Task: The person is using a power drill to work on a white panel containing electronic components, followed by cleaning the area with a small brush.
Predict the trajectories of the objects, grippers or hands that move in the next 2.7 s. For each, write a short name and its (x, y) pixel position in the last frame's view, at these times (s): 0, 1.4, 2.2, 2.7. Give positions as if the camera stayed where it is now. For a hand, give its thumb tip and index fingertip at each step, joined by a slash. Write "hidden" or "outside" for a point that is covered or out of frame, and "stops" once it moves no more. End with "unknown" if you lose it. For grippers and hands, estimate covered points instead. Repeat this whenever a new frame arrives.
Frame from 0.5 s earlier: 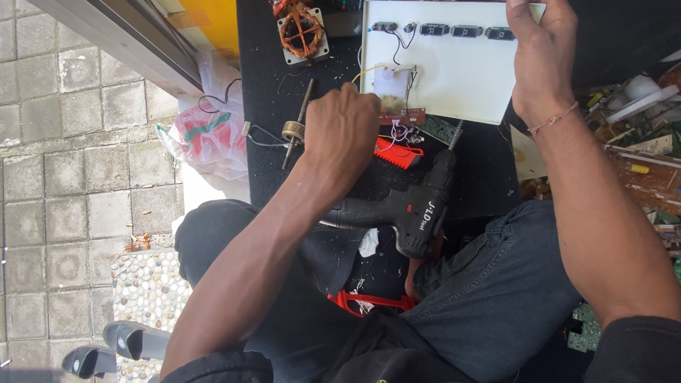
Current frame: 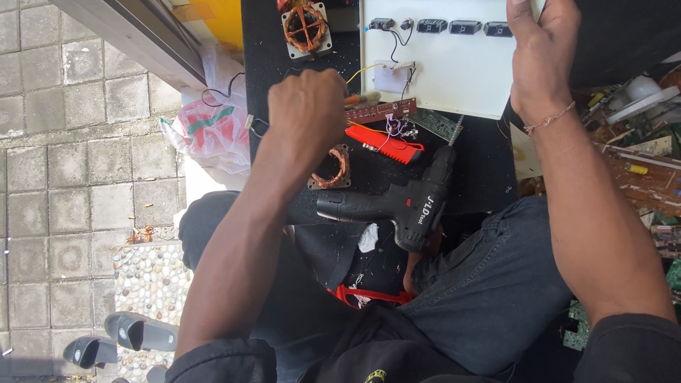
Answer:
white panel with electronic components: (439, 55) (436, 66) (435, 75) (431, 73)
small brush with pale bristles: (354, 100) (324, 84) (329, 95) (332, 95)
left hand: (322, 99)/(335, 108) (305, 100)/(299, 100) (320, 112)/(306, 100) (322, 108)/(309, 106)
right hand: outside (498, 10)/(491, 16) (491, 27)/(490, 28) (471, 41)/(481, 28)

